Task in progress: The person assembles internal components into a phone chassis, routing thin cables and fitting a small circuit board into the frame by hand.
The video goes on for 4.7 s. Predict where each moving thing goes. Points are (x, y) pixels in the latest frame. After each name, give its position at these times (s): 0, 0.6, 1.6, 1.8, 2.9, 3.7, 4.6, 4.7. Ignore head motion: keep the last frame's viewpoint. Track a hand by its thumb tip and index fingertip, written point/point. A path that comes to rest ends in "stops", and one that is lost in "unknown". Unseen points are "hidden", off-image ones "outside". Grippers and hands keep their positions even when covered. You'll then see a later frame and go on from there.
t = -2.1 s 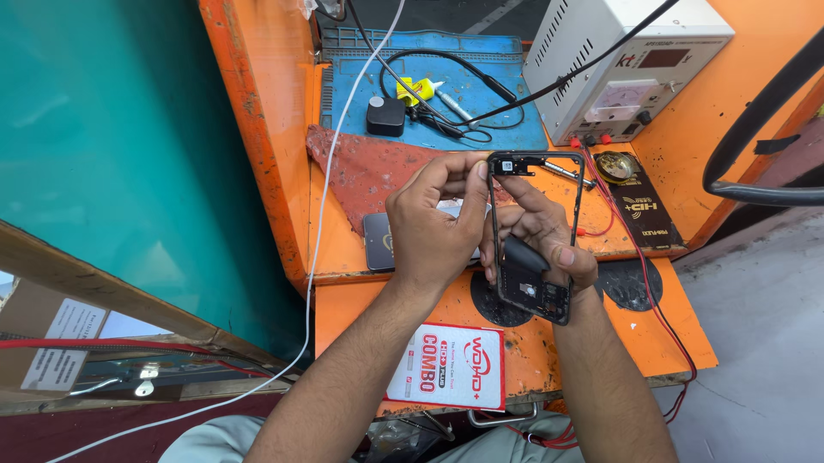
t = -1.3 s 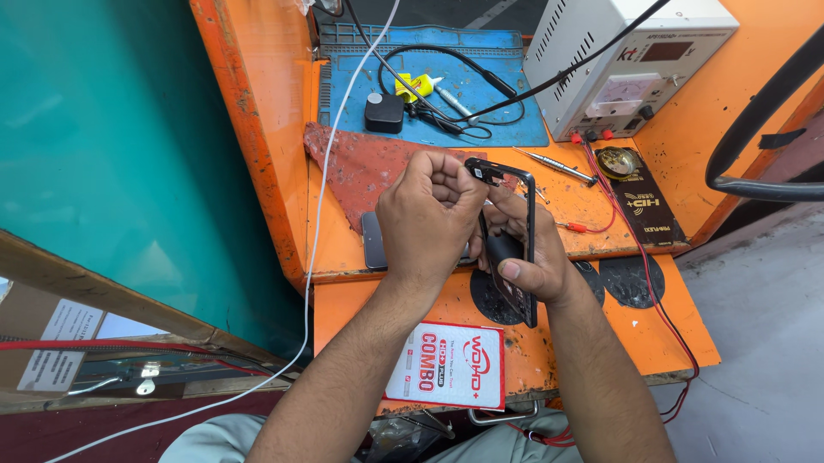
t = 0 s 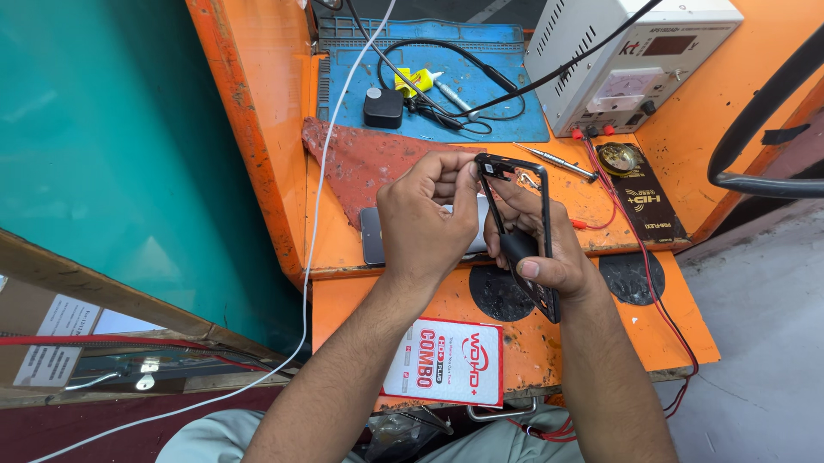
black phone chassis frame: (518, 235) (510, 236) (507, 237) (516, 235) (566, 232) (564, 231) (557, 230) (556, 231)
left hand: (472, 168)/(474, 162) (471, 168)/(462, 168) (477, 175)/(461, 176) (473, 171)/(464, 170) (489, 206)/(498, 210) (479, 229)/(487, 240) (601, 461)/(606, 453) outside/(612, 459)
right hand: (527, 269)/(482, 172) (520, 261)/(478, 170) (512, 266)/(478, 170) (526, 262)/(480, 170) (626, 259)/(520, 170) (622, 258)/(519, 174) (614, 258)/(509, 176) (614, 257)/(507, 176)

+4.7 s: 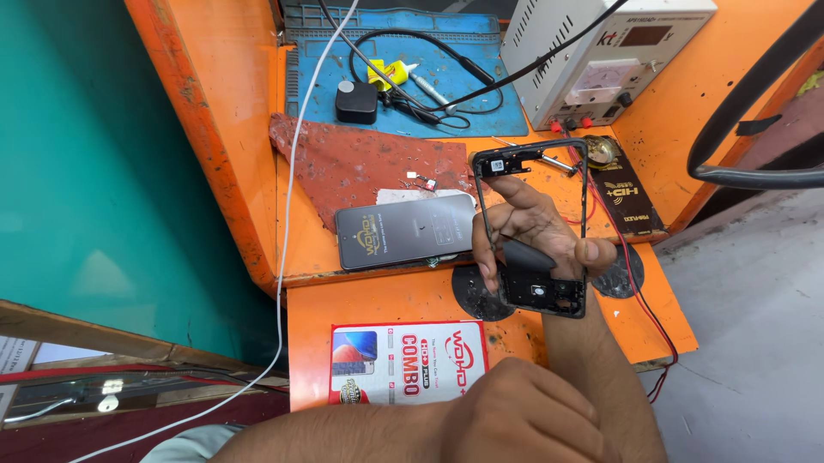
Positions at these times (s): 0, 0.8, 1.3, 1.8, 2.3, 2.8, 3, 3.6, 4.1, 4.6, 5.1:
black phone chassis frame: (534, 229) (531, 232) (520, 234) (520, 236) (514, 237) (517, 235) (522, 234) (510, 239) stops
left hand: outside outside (632, 423)/(608, 405) (515, 249)/(512, 261) (498, 215)/(499, 241) (539, 254)/(529, 269) (597, 394)/(576, 401) outside outside outside outside
right hand: (594, 255)/(485, 173) (586, 253)/(478, 180) (576, 254)/(470, 184) (574, 259)/(466, 192) (573, 258)/(464, 192) (570, 260)/(459, 193) (574, 257)/(467, 190) (566, 258)/(458, 193) stops

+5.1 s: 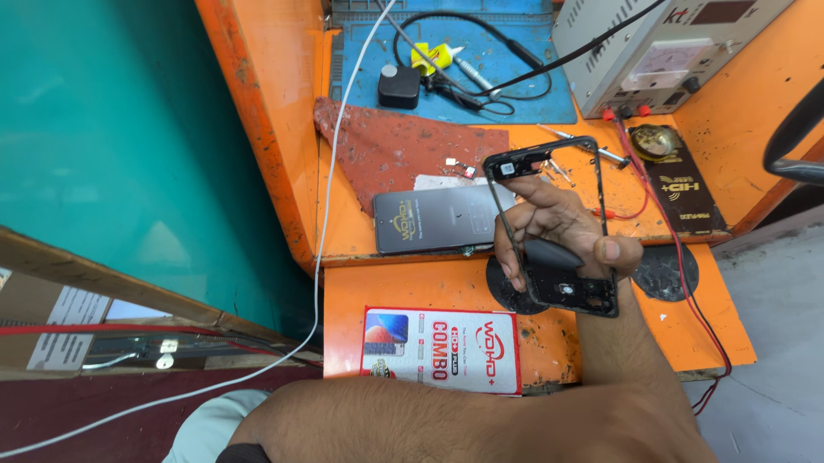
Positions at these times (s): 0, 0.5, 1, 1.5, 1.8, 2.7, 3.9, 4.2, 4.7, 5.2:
left hand: outside outside (635, 457)/(629, 448) outside/(643, 456) outside outside (634, 398)/(639, 412) outside/(599, 462) outside/(623, 455) outside/(609, 460)

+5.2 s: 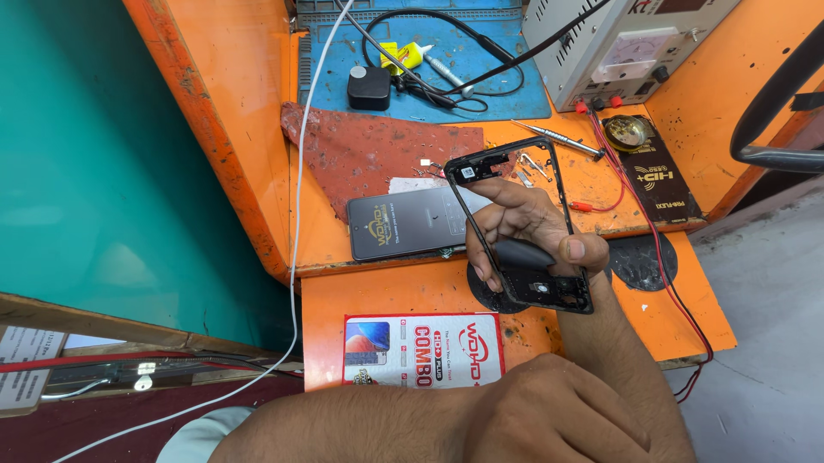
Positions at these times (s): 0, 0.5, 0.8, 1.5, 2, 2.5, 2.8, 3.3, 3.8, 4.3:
black phone chassis frame: (520, 226) (518, 227) (517, 233) (538, 220) (532, 216) (550, 203) (546, 201) (535, 208) (545, 205) (536, 208)
left hand: outside outside/(578, 460) outside (644, 457)/(613, 431) (562, 315)/(516, 346) (446, 155)/(434, 140) (474, 148)/(478, 125) (470, 143)/(468, 143) (467, 160)/(479, 126) (469, 148)/(468, 130)
right hand: (576, 251)/(463, 186) (573, 253)/(455, 188) (574, 256)/(462, 185) (595, 247)/(479, 172) (592, 235)/(468, 175) (626, 206)/(490, 161) (622, 205)/(497, 154) (601, 217)/(481, 163) (614, 215)/(493, 156) (587, 231)/(482, 159)

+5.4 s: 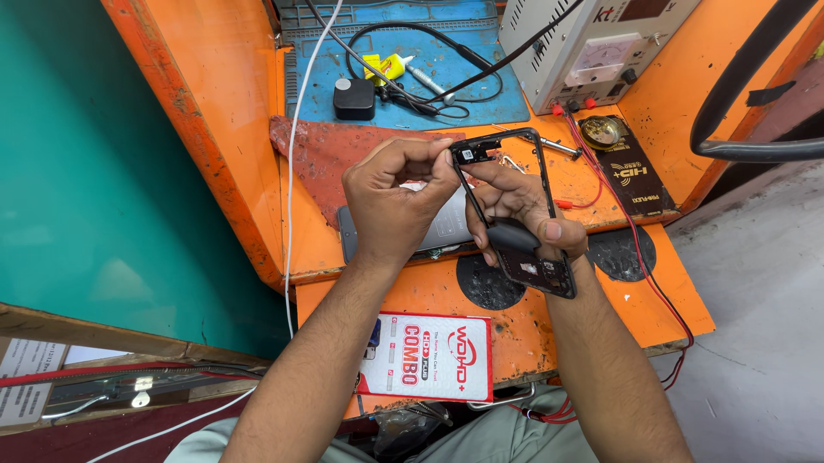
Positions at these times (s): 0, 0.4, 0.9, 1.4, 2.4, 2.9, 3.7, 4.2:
black phone chassis frame: (514, 212) (518, 207) (497, 219) (484, 223) (530, 205) (535, 199) (517, 212) (513, 213)
left hand: (447, 157)/(445, 148) (450, 157)/(451, 141) (447, 154)/(442, 146) (450, 154)/(434, 153) (438, 198)/(438, 214) (478, 237)/(481, 245) (450, 158)/(448, 145) (448, 161)/(443, 148)
right hand: (552, 233)/(460, 166) (565, 222)/(470, 160) (511, 243)/(457, 157) (483, 254)/(452, 154) (588, 215)/(481, 153) (602, 207)/(484, 166) (557, 225)/(459, 173) (550, 227)/(462, 178)

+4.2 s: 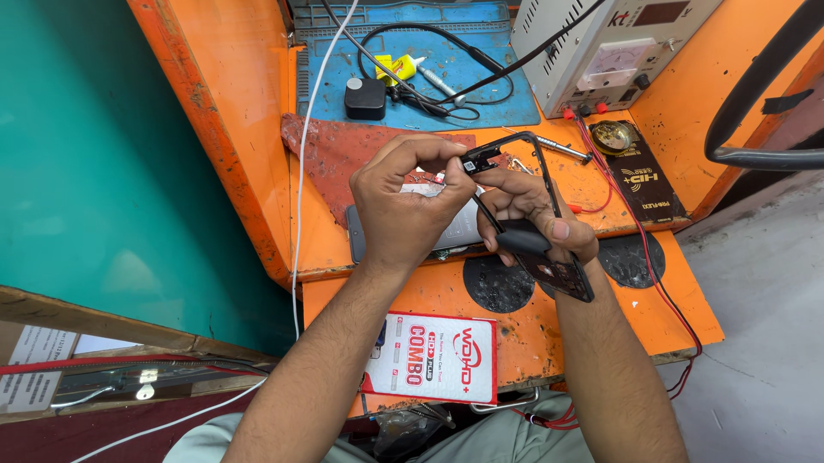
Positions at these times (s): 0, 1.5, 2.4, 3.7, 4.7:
black phone chassis frame: (524, 215) (524, 198) (492, 144) (455, 136) (474, 187)
left hand: (459, 161)/(455, 148) (454, 150)/(455, 148) (389, 123)/(400, 129) (367, 118)/(374, 119) (475, 164)/(469, 155)
right hand: (561, 230)/(472, 179) (602, 159)/(456, 188) (650, 163)/(567, 120) (547, 143)/(545, 110) (528, 160)/(539, 136)

